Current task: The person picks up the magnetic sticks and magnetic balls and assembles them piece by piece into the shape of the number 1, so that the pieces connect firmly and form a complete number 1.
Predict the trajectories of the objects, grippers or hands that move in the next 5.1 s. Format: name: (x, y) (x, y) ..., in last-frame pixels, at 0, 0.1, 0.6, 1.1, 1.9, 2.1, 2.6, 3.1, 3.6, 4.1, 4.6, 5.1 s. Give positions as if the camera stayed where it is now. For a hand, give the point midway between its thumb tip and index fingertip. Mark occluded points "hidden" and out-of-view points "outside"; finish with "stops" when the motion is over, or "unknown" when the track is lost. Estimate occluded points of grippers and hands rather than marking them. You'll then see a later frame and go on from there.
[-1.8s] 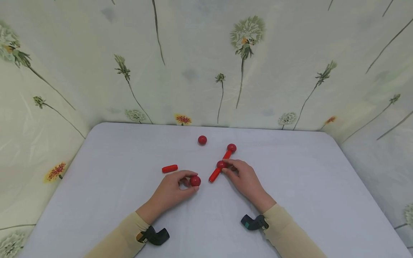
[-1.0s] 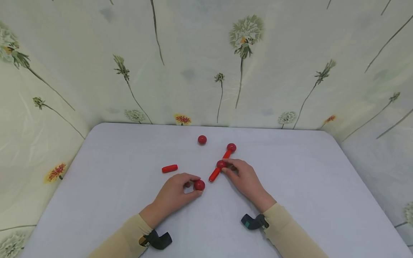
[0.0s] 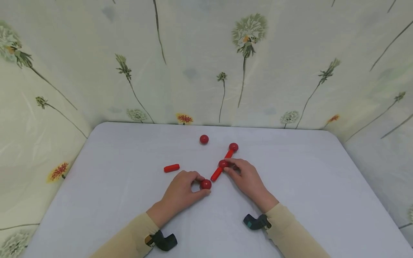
red magnetic ball: (206, 184) (207, 184) (209, 184) (209, 184) (209, 184) (209, 184) (208, 184) (208, 184) (209, 184) (209, 184) (210, 180) (211, 175)
left hand: (215, 184) (215, 184) (219, 184) (219, 183) (218, 184) (218, 184) (218, 183) (217, 182) (211, 180) (183, 168) stops

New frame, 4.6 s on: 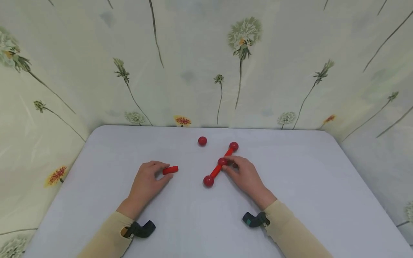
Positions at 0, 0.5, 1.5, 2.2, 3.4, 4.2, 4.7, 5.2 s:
red magnetic ball: (208, 181) (210, 177) (213, 174) stops
red magnetic stick: (170, 170) (170, 170) (169, 170) (184, 177) (199, 181) (203, 180) stops
left hand: (180, 169) (179, 170) (179, 169) (194, 177) (208, 179) (212, 179) stops

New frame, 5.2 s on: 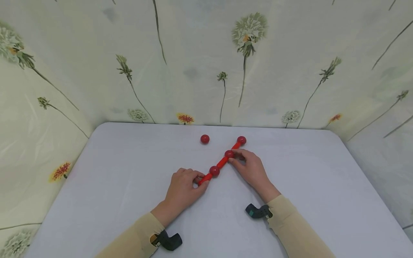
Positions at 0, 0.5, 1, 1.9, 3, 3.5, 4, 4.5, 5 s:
left hand: (214, 178) (214, 178) (214, 177) (214, 178) (215, 176) (206, 154) (210, 142) (214, 139) (211, 143)
right hand: (237, 155) (238, 156) (232, 162) (223, 170) stops

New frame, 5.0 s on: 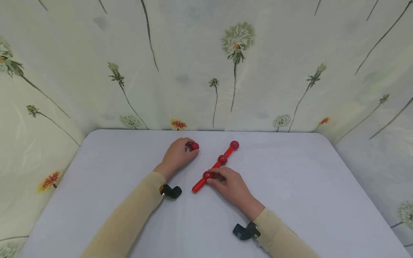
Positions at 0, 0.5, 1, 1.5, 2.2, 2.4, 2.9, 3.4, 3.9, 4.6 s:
red magnetic ball: (194, 147) (184, 154) (178, 168) (179, 178) (181, 184) (182, 186) (183, 190) (184, 193) (186, 193) (188, 193)
left hand: (204, 147) (194, 154) (189, 167) (189, 177) (191, 183) (192, 184) (192, 189) (194, 192) (196, 193) (197, 193)

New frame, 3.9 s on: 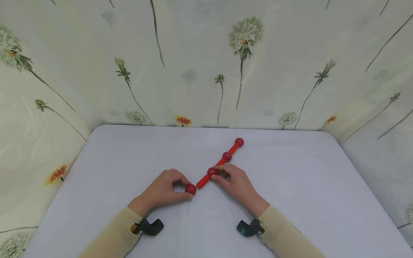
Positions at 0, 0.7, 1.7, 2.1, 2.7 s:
red magnetic ball-and-stick chain: (228, 156) (228, 156) (226, 159) (214, 164) (196, 169)
red magnetic ball: (212, 172) (212, 172) (212, 178) (205, 188) (193, 195)
red magnetic stick: (203, 181) (203, 181) (204, 189) (199, 201) (191, 210)
red magnetic ball: (190, 189) (193, 189) (196, 200) (192, 216) (188, 228)
left hand: (200, 189) (202, 189) (207, 198) (204, 214) (198, 226)
right hand: (221, 172) (221, 172) (234, 159) (223, 165) (206, 168)

